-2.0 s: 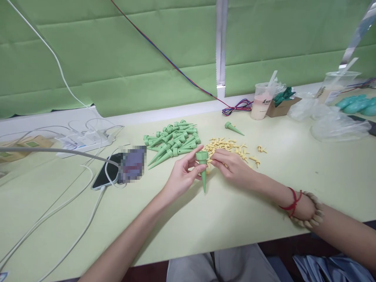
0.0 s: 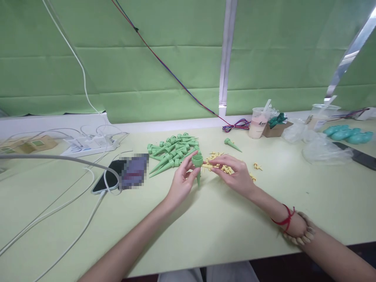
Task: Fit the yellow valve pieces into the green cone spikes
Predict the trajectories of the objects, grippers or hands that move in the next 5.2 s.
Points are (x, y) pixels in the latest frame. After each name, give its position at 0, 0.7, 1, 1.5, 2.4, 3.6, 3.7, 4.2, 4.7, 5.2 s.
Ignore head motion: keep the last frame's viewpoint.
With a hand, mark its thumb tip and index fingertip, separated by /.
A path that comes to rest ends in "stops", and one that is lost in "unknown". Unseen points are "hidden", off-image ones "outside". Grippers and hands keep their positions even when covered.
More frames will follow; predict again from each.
green cone spike: (198, 166) (200, 169) (202, 169) (201, 170) (202, 172) (201, 169) (201, 169) (213, 149) (194, 162) (196, 171)
yellow valve piece: (207, 165) (209, 165) (211, 167) (210, 167) (210, 168) (209, 168) (209, 168) (217, 144) (198, 156) (202, 166)
left hand: (201, 167)/(198, 152) (204, 170)/(202, 156) (205, 171)/(204, 157) (205, 171)/(204, 157) (207, 173)/(204, 158) (204, 174)/(203, 160) (204, 174)/(202, 160) (195, 168)/(190, 153) (195, 159)/(195, 154) (201, 168)/(199, 171)
right hand: (213, 168)/(208, 163) (212, 168)/(210, 170) (214, 163)/(213, 177) (211, 169)/(214, 171) (215, 166)/(215, 175) (211, 168)/(216, 178) (210, 166)/(213, 178) (218, 156)/(217, 156) (203, 167)/(202, 166) (205, 166)/(206, 172)

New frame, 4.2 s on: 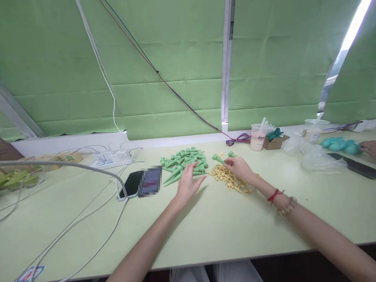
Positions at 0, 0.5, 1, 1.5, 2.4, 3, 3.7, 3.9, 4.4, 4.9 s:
green cone spike: (219, 160) (204, 171) (206, 178) (207, 179) (209, 180) (213, 181) (211, 181) (209, 180) (207, 179) (208, 168)
yellow valve piece: (222, 156) (207, 166) (211, 174) (212, 174) (214, 174) (220, 182) (218, 178) (216, 177) (213, 175) (212, 167)
left hand: (204, 176)/(200, 164) (205, 168)/(205, 164) (210, 175)/(208, 179) (209, 174)/(209, 180) (211, 175)/(213, 181) (215, 184)/(217, 185) (213, 175)/(219, 180) (212, 174)/(217, 179) (211, 173)/(215, 171) (209, 174)/(203, 164)
right hand: (223, 166)/(223, 166) (211, 175)/(210, 175) (213, 174)/(214, 180) (215, 174)/(219, 181) (216, 178)/(214, 174) (219, 183)/(227, 189) (220, 180)/(223, 188) (218, 179)/(222, 189) (216, 176)/(220, 187) (213, 178)/(213, 178)

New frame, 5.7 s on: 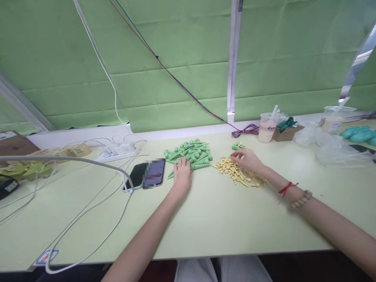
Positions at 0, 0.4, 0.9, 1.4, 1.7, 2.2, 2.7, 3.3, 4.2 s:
green cone spike: (197, 166) (211, 164) (212, 175) (213, 179) (213, 180) (212, 178) (213, 179) (213, 179) (218, 177)
yellow valve piece: hidden hidden hidden hidden hidden hidden hidden (239, 157) (232, 160)
left hand: (189, 170)/(192, 164) (209, 166)/(205, 161) (209, 164)/(211, 164) (212, 166)/(214, 170) (212, 167)/(214, 170) (211, 166)/(213, 169) (211, 166)/(213, 169) (211, 166)/(213, 169) (217, 168)/(219, 170)
right hand: (233, 157)/(232, 157) (225, 174)/(220, 168) (235, 159)/(233, 157) (252, 157)/(248, 158) (237, 166)/(234, 158) (234, 165)/(232, 163) (237, 161)/(235, 156) (238, 159)/(237, 155) (232, 165)/(230, 155)

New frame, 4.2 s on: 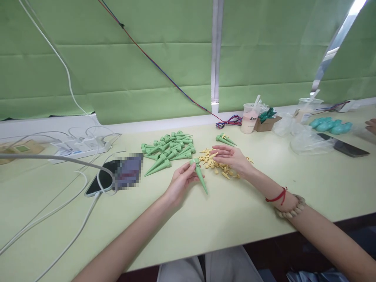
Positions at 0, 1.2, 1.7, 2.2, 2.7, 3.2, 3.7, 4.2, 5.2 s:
yellow valve piece: (214, 154) (212, 157) (204, 163) (205, 167) (205, 168) (203, 163) (206, 167) stops
left hand: (197, 164)/(200, 166) (197, 163)/(200, 162) (199, 166)/(198, 157) (199, 166)/(195, 156) (199, 166)/(194, 158) (198, 166)/(196, 157) (201, 172)/(198, 159) (200, 167)/(199, 158) (202, 170)/(202, 162)
right hand: (213, 159)/(212, 148) (211, 159)/(210, 156) (207, 165)/(205, 163) (206, 165)/(205, 166) (206, 168)/(206, 169) (206, 165)/(205, 161) (206, 169)/(207, 170) (208, 172)/(205, 172) (208, 169)/(203, 169)

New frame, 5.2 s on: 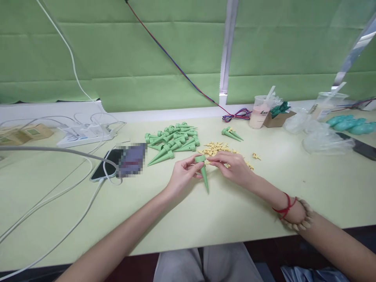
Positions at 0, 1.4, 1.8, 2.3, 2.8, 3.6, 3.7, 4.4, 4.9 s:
yellow valve piece: (207, 162) (207, 163) (212, 169) (211, 167) (208, 160) (207, 160) (208, 161) (209, 165) (208, 165)
left hand: (205, 163)/(205, 156) (206, 160)/(208, 162) (209, 167)/(208, 157) (207, 162)/(212, 163) (203, 159)/(206, 155) (203, 158)/(206, 160) (203, 158)/(206, 163) (206, 163)/(205, 152) (207, 163)/(208, 157)
right hand: (211, 163)/(206, 163) (211, 167)/(208, 164) (210, 161)/(217, 178) (211, 170)/(212, 169) (208, 163)/(210, 170) (207, 167)/(212, 169) (209, 166)/(210, 164) (209, 158)/(214, 175) (208, 166)/(212, 175)

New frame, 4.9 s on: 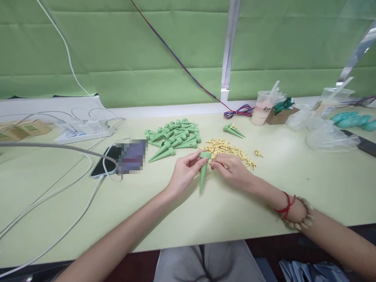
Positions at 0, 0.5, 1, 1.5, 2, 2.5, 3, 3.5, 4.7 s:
green cone spike: (204, 168) (201, 163) (205, 164) (203, 159) (205, 161) (206, 163) (205, 162) (206, 165) (204, 160)
left hand: (210, 159)/(210, 153) (204, 153)/(209, 150) (213, 167)/(212, 152) (210, 165)/(206, 146) (212, 164)/(206, 150) (212, 166)/(207, 156) (211, 163)/(207, 155) (214, 167)/(211, 161) (211, 163)/(203, 144)
right hand: (211, 162)/(215, 171) (210, 162)/(211, 158) (217, 159)/(214, 159) (212, 159)/(220, 166) (212, 165)/(212, 157) (215, 159)/(211, 162) (213, 158)/(212, 158) stops

